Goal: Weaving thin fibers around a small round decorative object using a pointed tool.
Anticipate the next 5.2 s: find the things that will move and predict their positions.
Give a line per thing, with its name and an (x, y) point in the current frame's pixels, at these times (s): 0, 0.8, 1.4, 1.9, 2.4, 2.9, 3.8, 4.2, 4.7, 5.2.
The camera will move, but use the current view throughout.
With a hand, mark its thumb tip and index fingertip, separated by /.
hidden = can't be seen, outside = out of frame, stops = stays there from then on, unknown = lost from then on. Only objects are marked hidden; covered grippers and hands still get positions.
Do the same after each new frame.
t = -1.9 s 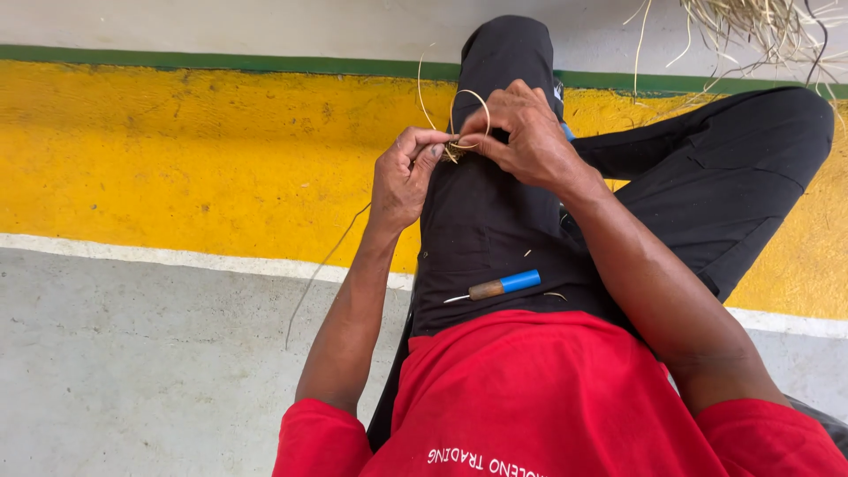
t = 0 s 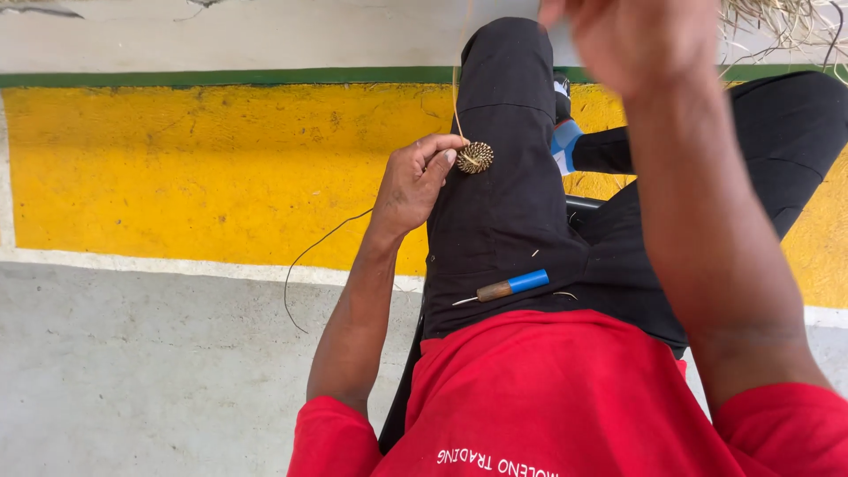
small round woven ornament: (474, 158) (453, 142) (463, 155) (471, 156) (471, 155) (463, 160) (466, 167) stops
blue-handled awl: (509, 286) (509, 294) (506, 187) (501, 195) (513, 180) (510, 192) stops
pale weaving fiber strand: (456, 86) (465, 34) (536, 79) (567, 181) (531, 94) (530, 73) (534, 103) (535, 123) (551, 84) (541, 100)
left hand: (454, 152)/(465, 146) (442, 143)/(442, 135) (465, 161)/(455, 149) (469, 165)/(464, 150) (475, 183)/(460, 169) (474, 167)/(474, 152) (474, 175)/(479, 162) (476, 178)/(480, 162) (481, 173)/(480, 162) (474, 176)/(474, 174)

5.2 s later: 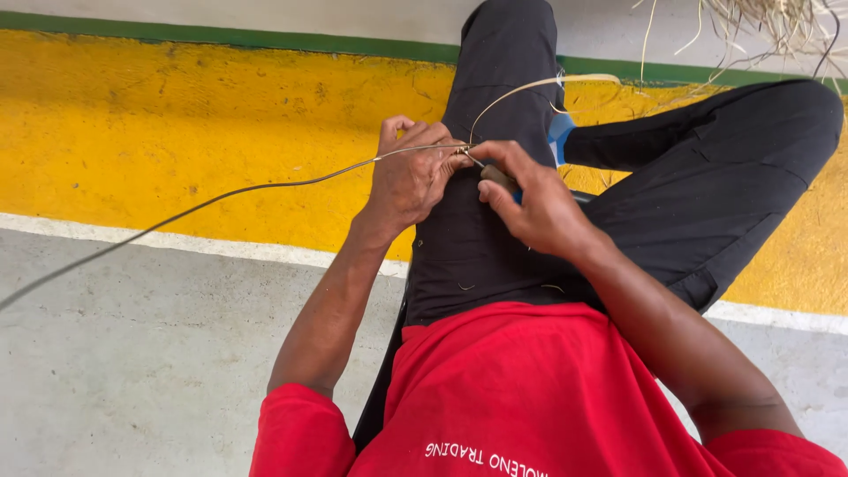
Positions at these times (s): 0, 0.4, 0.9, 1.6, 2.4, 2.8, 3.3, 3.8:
small round woven ornament: (460, 151) (458, 148) (465, 147) (465, 148) (459, 145) (453, 133) (450, 135) (449, 146)
blue-handled awl: (506, 184) (502, 177) (505, 179) (507, 181) (502, 174) (505, 222) (502, 279) (502, 279)
pale weaving fiber strand: (543, 82) (548, 82) (546, 76) (533, 90) (532, 87) (520, 54) (524, 46) (516, 127)
left hand: (467, 159)/(468, 156) (471, 155)/(469, 144) (470, 157)/(472, 147) (470, 156)/(469, 146) (470, 151)/(469, 145) (462, 139)/(454, 129) (453, 136)/(447, 124) (433, 139)/(426, 125)
right hand: (481, 189)/(475, 153) (490, 178)/(478, 150) (488, 185)/(484, 151) (487, 181)/(483, 144) (484, 176)/(478, 141) (485, 231)/(469, 189) (489, 229)/(489, 212) (466, 153)/(467, 139)

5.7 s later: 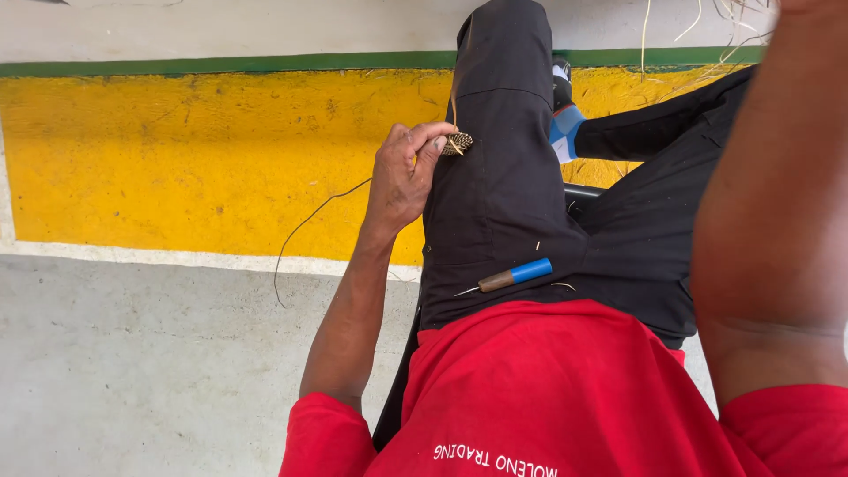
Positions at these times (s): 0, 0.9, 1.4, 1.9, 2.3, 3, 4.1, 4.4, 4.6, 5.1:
pale weaving fiber strand: (454, 93) (481, 5) (494, 45) (497, 41) (495, 43) (490, 91) (454, 114) (466, 164) (447, 82) (455, 51)
left hand: (444, 139)/(452, 127) (444, 136)/(451, 121) (447, 133)/(452, 117) (448, 134)/(454, 119) (445, 133)/(452, 119) (441, 137)/(449, 118) (451, 145)/(461, 134) (452, 147)/(461, 136) (456, 152)/(468, 141) (450, 140)/(454, 132)

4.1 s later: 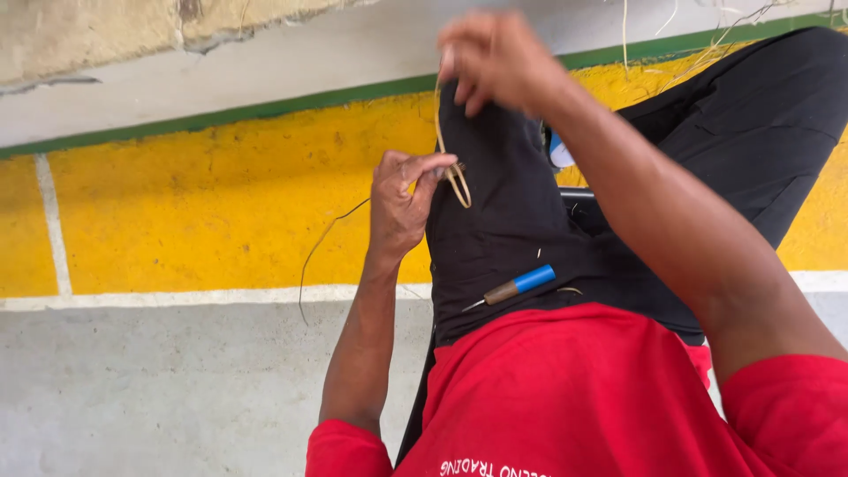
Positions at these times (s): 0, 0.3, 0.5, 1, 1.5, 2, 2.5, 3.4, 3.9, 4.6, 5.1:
pale weaving fiber strand: (441, 139) (458, 184) (430, 112) (434, 83) (477, 105) (474, 103) (484, 197) (457, 126) (425, 85) (496, 143) (426, 56)
left hand: (441, 168)/(449, 157) (443, 169)/(450, 158) (447, 173)/(457, 163) (440, 163)/(443, 155) (440, 162)/(445, 151) (442, 163)/(447, 151) (444, 172)/(450, 158) (435, 166)/(441, 157) (431, 162)/(431, 149) (430, 157)/(438, 150) (435, 158)/(442, 151)
right hand: (446, 57)/(442, 60) (436, 111)/(440, 119) outside/(398, 28) unknown

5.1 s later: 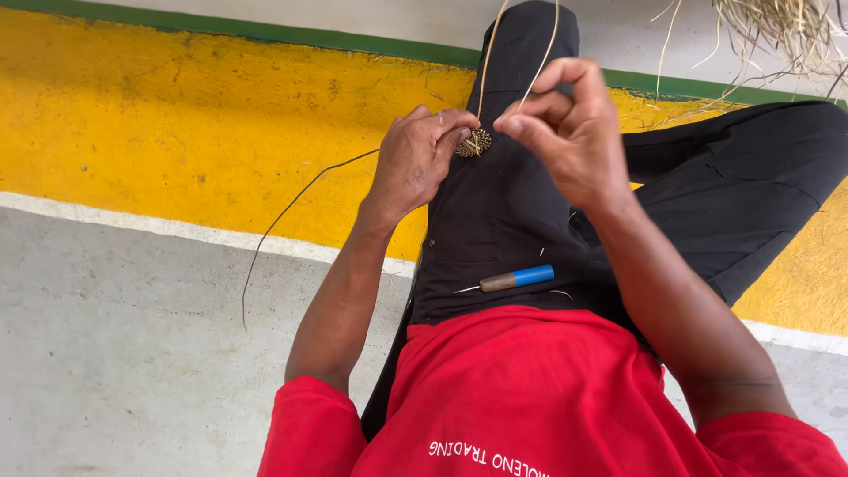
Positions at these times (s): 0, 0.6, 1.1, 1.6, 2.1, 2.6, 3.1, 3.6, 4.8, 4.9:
small round woven ornament: (473, 142) (472, 143) (477, 151) (479, 151) (483, 153) (471, 145) (474, 151) (478, 160) (472, 146) (476, 142)
pale weaving fiber strand: (501, 16) (535, 68) (537, 164) (504, 198) (507, 192) (495, 113) (499, 110) (496, 152) (493, 61) (500, 3)
left hand: (470, 130)/(477, 126) (470, 136)/(481, 125) (469, 141)/(480, 118) (471, 152)/(490, 121) (474, 151)/(478, 123) (460, 145)/(463, 134) (464, 146)/(468, 140) (463, 154)/(472, 145) (460, 137)/(466, 128) (460, 136)/(469, 127)
right hand: (519, 117)/(540, 97) (483, 147)/(489, 139) (493, 149)/(491, 141) (482, 143)/(486, 134) (483, 146)/(484, 137) (490, 81)/(488, 76) (488, 156)/(490, 145) (494, 130)/(484, 123) (552, 14)/(558, 18) (543, 73)/(548, 68)

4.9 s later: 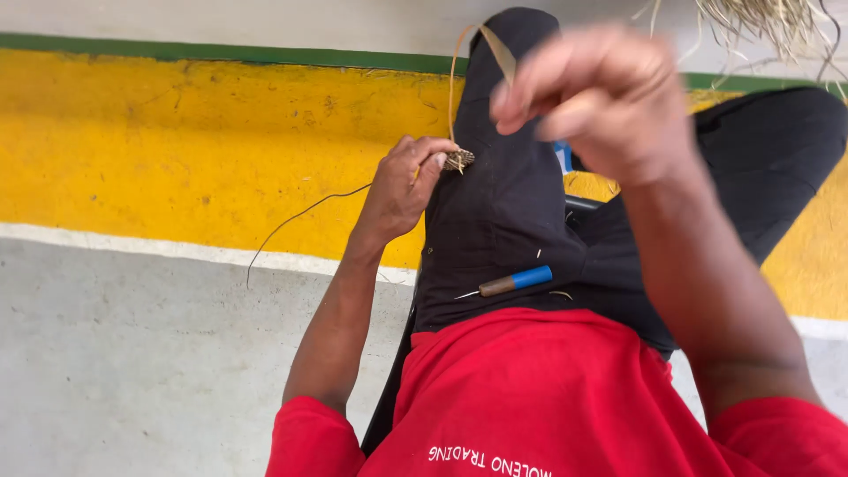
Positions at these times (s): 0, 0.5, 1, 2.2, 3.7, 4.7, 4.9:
pale weaving fiber strand: (469, 29) (500, 87) (497, 93) (446, 129) (498, 95) (510, 194) (500, 189)
left hand: (443, 155)/(451, 145) (448, 154)/(456, 141) (447, 156)/(455, 138) (449, 168)/(458, 154) (446, 156)/(458, 147) (454, 165)/(446, 152) (456, 168)/(449, 159)
right hand: (515, 93)/(519, 88) (468, 164)/(470, 157) (465, 161)/(465, 152) (434, 62)/(428, 70) (477, 163)/(480, 161) (463, 157)/(457, 150) (462, 155)/(458, 153)

